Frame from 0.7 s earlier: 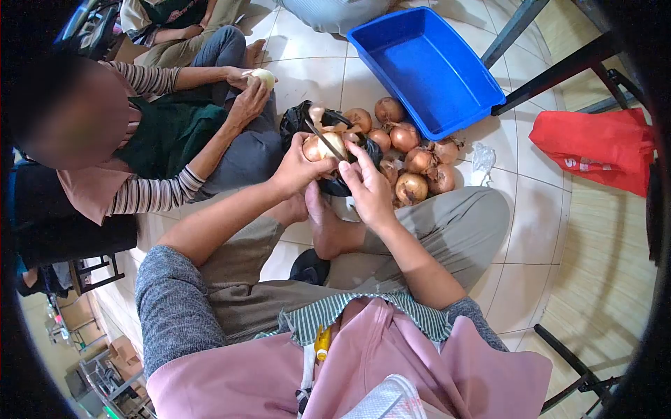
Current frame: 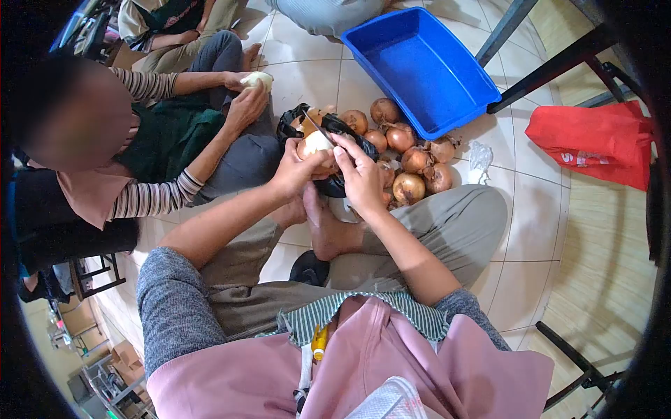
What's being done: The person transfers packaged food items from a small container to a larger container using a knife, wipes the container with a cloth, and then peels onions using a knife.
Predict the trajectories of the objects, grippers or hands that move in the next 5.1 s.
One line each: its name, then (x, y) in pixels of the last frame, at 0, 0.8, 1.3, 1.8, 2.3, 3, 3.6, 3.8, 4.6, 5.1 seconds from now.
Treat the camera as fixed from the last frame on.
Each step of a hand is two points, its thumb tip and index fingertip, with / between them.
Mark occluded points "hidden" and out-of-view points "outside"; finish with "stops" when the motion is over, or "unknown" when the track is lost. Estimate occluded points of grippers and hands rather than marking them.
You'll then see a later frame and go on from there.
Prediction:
kitchen knife with dark blade: (325, 135) (341, 137) (345, 145) (348, 149) (338, 146) (351, 151) (352, 145) (349, 137) (401, 113) (400, 112)
partly peeled brown onion: (317, 150) (318, 158) (327, 174) (321, 145) (322, 150) (319, 158) (333, 84) (330, 68) (314, 89) (314, 89)
left hand: (329, 150)/(312, 144) (321, 157)/(308, 151) (325, 195)/(328, 154) (322, 152)/(314, 133) (323, 156)/(316, 140) (323, 164)/(314, 147) (299, 81)/(319, 85) (309, 61)/(323, 69) (335, 78)/(339, 87) (350, 119)/(341, 124)
right hand: (338, 149)/(334, 136) (348, 144)/(340, 151) (336, 150)/(339, 141) (342, 154)/(352, 142) (339, 156)/(346, 147) (342, 153)/(346, 153) (346, 153)/(348, 155) (345, 155)/(347, 154) (384, 127)/(383, 120) (387, 127)/(385, 122)

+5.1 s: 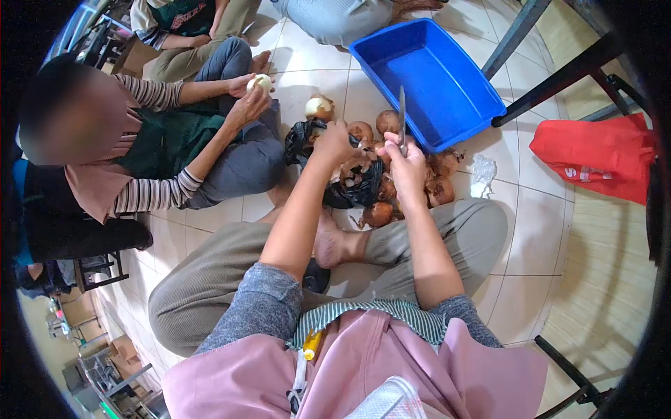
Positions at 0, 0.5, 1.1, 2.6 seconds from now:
kitchen knife with dark blade: (403, 126) (394, 127) (360, 123) (349, 135)
peeled white onion: (261, 85) (265, 96) (334, 109) (341, 142)
left hand: (354, 131)/(345, 135) (275, 91)/(245, 89) (342, 102)/(331, 99) (335, 115)/(349, 124)
right hand: (390, 141)/(387, 135) (384, 145)/(381, 139) (370, 149)/(371, 130) (361, 153)/(367, 132)

